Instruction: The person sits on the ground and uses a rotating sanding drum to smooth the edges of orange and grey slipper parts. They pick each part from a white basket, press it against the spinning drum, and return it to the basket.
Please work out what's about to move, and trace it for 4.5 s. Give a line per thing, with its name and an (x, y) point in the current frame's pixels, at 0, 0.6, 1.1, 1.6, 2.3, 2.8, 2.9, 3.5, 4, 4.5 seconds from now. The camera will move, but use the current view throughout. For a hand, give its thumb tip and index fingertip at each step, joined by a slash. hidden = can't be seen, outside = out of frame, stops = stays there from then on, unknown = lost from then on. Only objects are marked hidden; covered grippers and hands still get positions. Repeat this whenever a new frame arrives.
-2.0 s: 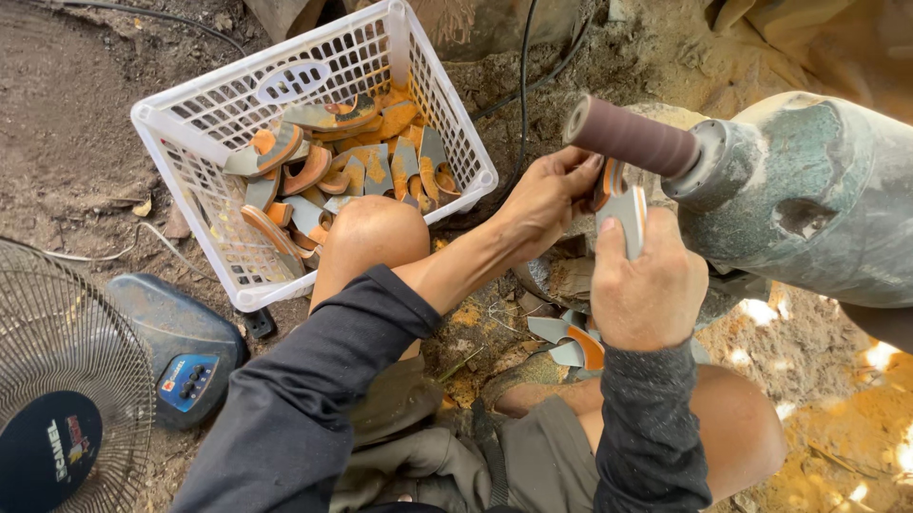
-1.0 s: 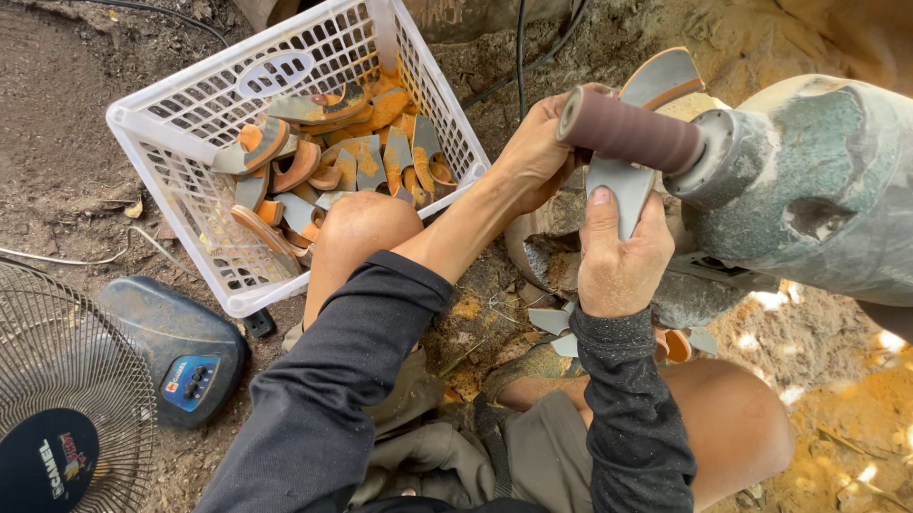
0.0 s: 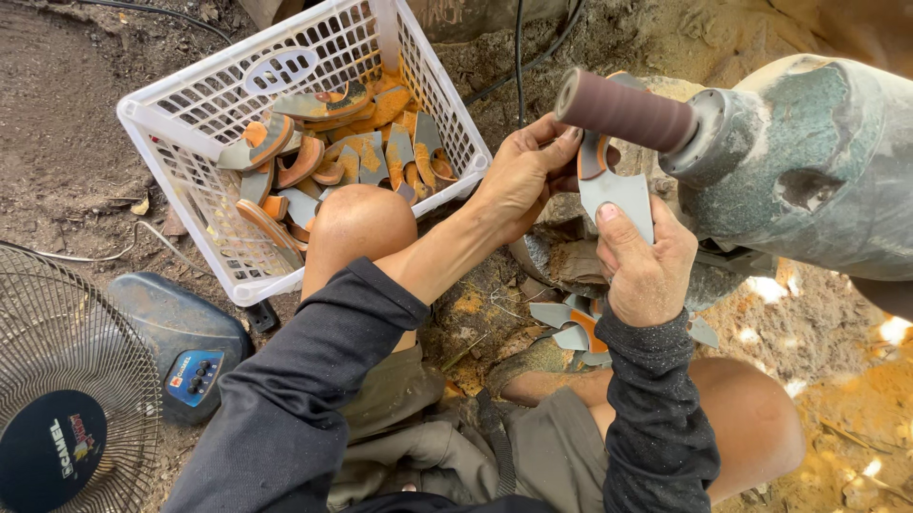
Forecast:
orange and grey slipper part: (603, 177) (584, 206) (596, 187) (594, 201) (624, 155) (605, 172) (603, 187) (625, 153) (597, 195) (590, 165)
left hand: (578, 131)/(596, 123) (551, 166)/(567, 167) (564, 150)/(583, 151) (564, 162)/(585, 156) (604, 103)/(614, 93) (583, 137)/(597, 127) (575, 151)/(587, 146) (600, 112)/(606, 111) (574, 168)/(590, 162) (595, 56)/(618, 75)
right hand: (610, 208)/(604, 196) (603, 241)/(594, 234) (618, 226)/(604, 212) (618, 233)/(607, 222) (606, 176)/(605, 169) (609, 204)/(604, 197) (613, 219)/(607, 209) (605, 174)/(627, 158) (605, 227)/(612, 233) (612, 191)/(579, 177)

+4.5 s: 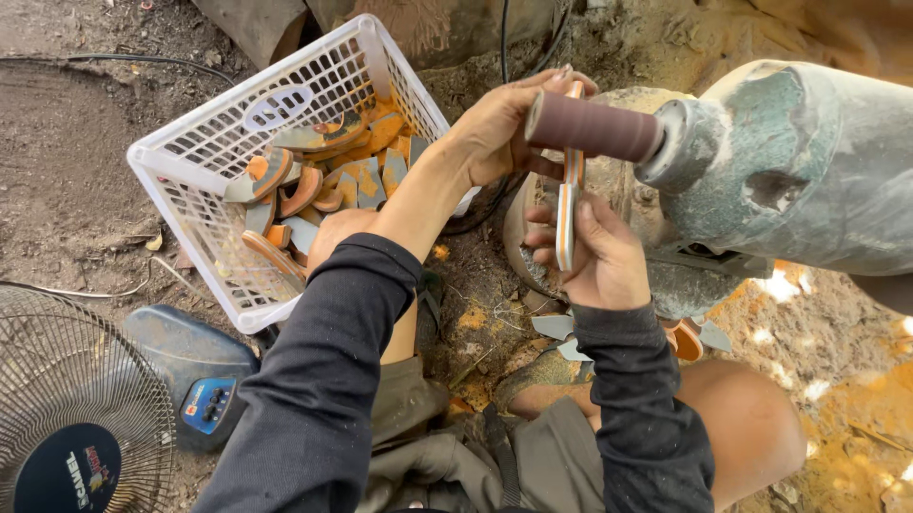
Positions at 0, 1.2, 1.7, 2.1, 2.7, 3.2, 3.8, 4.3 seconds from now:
orange and grey slipper part: (572, 177) (581, 161) (578, 164) (584, 161) (583, 160) (575, 178) (575, 205) (572, 198)
left hand: (566, 71)/(593, 87) (590, 35)/(617, 51) (592, 51)/(616, 74) (567, 48)/(589, 59) (558, 41)/(588, 42) (584, 71)/(601, 89) (579, 110)/(607, 135) (585, 121)/(609, 146)
right hand: (594, 201)/(563, 188) (594, 186)/(570, 169) (587, 203)/(564, 181) (598, 186)/(578, 160) (606, 177)/(577, 155) (579, 207)/(569, 169) (571, 226)/(556, 200) (571, 224)/(553, 197)

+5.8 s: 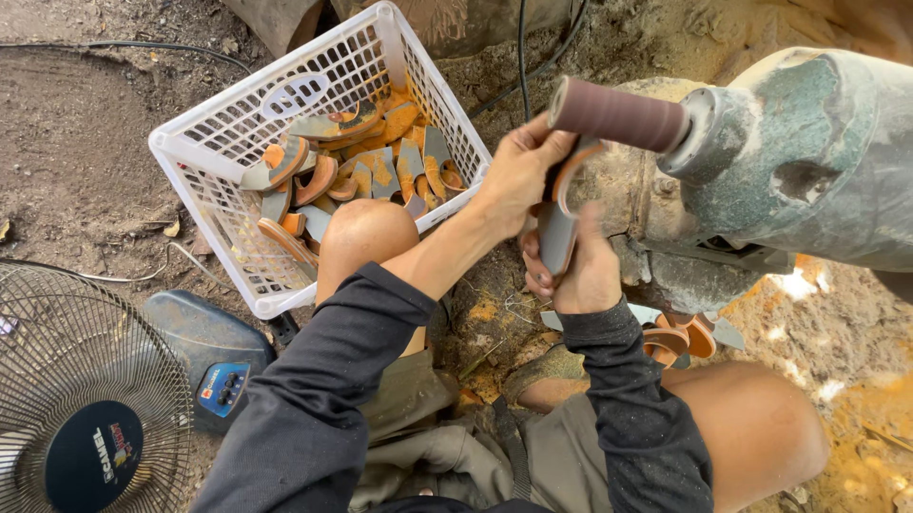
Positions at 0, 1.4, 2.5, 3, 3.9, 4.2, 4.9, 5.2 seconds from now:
orange and grey slipper part: (562, 197) (637, 83) (602, 88) (604, 88) (579, 173) (559, 175) (586, 175) (598, 158)
left hand: (570, 133)/(588, 121) (589, 117)/(602, 102) (589, 133)/(595, 135) (593, 126)/(601, 127) (522, 125)/(533, 133) (502, 113)/(519, 119) (575, 140)/(593, 130) (589, 121)/(598, 117)
right hand: (577, 215)/(545, 226) (554, 160)/(555, 169) (583, 185)/(587, 178) (584, 178)/(587, 164) (624, 209)/(611, 208) (587, 224)/(584, 209) (549, 201)/(548, 219) (563, 175)/(557, 193)

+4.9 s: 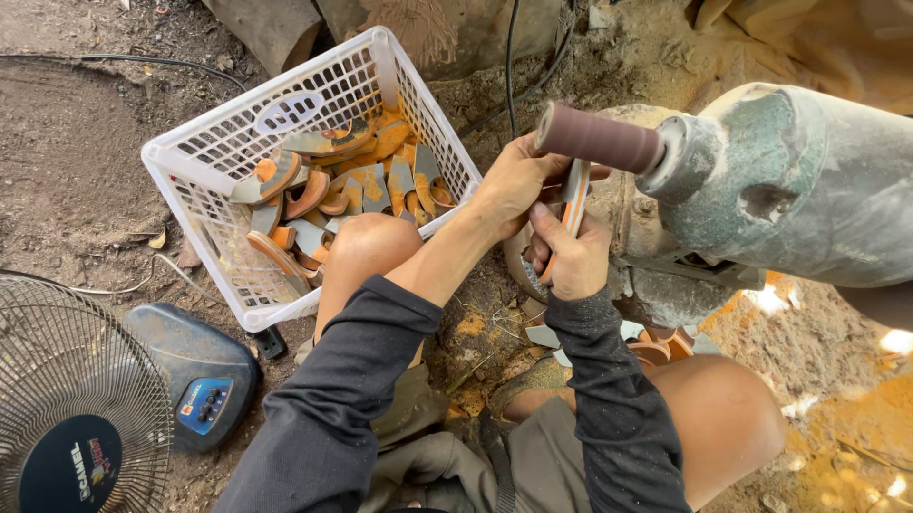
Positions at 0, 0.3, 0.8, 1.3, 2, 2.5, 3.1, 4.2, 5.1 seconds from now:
orange and grey slipper part: (578, 185) (590, 170) (594, 169) (589, 177) (589, 181) (593, 170) (584, 199) (584, 197) (595, 174)
left hand: (569, 153)/(585, 144) (581, 135)/(589, 131) (593, 120)/(602, 109) (584, 139)/(594, 131) (580, 147)/(597, 145) (586, 129)/(596, 107) (577, 165)/(599, 154) (575, 145)/(585, 130) (589, 115)/(606, 107)
right hand: (544, 210)/(542, 227) (556, 185)/(551, 202) (561, 176)/(558, 189) (556, 190)/(551, 203) (553, 209)/(551, 229) (559, 180)/(554, 196) (546, 233)/(546, 256) (552, 203)/(550, 212) (575, 191)/(581, 204)

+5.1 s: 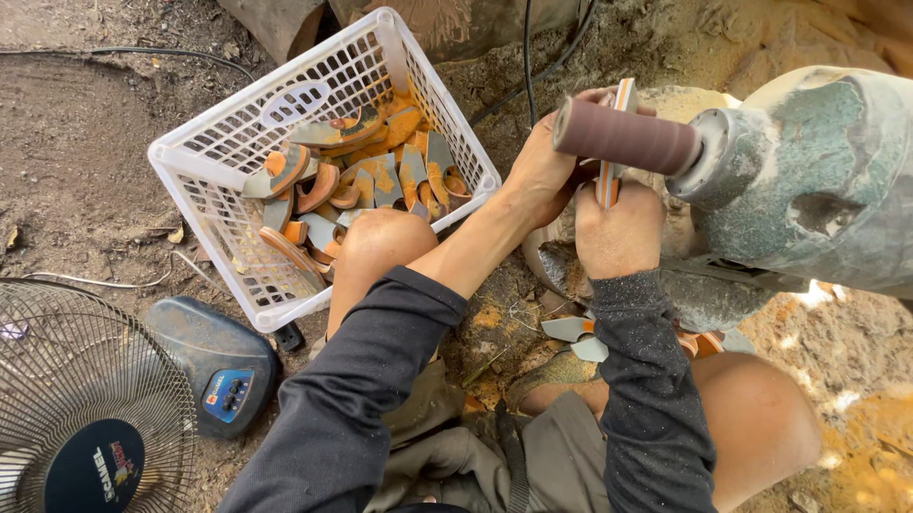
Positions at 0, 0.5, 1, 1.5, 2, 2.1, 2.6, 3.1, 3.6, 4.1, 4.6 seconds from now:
orange and grey slipper part: (611, 171) (608, 183) (586, 218) (587, 218) (600, 175) (602, 172) (591, 200) (585, 224) (592, 232) (612, 177) (609, 196)
left hand: (603, 107)/(623, 96) (599, 144)/(618, 140) (580, 164)/(588, 150) (587, 149)/(608, 154) (603, 115)/(617, 94) (607, 106)/(622, 90) (598, 134)/(606, 141) (597, 158)/(618, 143) (580, 160)/(616, 154) (594, 112)/(610, 128) (600, 126)/(616, 127)
right hand: (588, 190)/(595, 203) (586, 220)/(587, 231) (576, 228)/(577, 226) (602, 194)/(575, 197) (621, 149)/(587, 155) (626, 143)/(587, 148) (615, 172)/(582, 177) (607, 203)/(572, 211) (617, 211)/(592, 215) (633, 157)/(608, 156) (635, 171)/(611, 174)

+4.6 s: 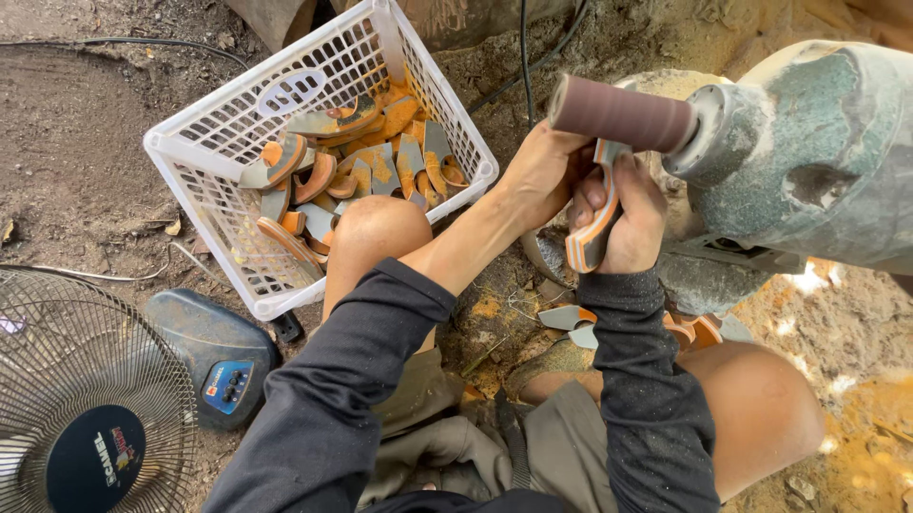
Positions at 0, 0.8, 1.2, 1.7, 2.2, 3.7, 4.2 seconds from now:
orange and grey slipper part: (606, 185) (581, 206) (588, 167) (584, 165) (579, 222) hidden hidden
left hand: (597, 115)/(613, 116) (579, 147)/(590, 129) (588, 110)/(598, 102) (585, 105)/(599, 85) (584, 170)/(600, 147) (507, 147)/(497, 136) (447, 112)/(438, 121)
right hand: (631, 158)/(608, 162) (603, 194)/(563, 198) (617, 149)/(574, 152) (613, 147)/(566, 153) (590, 218)/(560, 212) (610, 497)/(622, 490) (540, 398)/(560, 400)

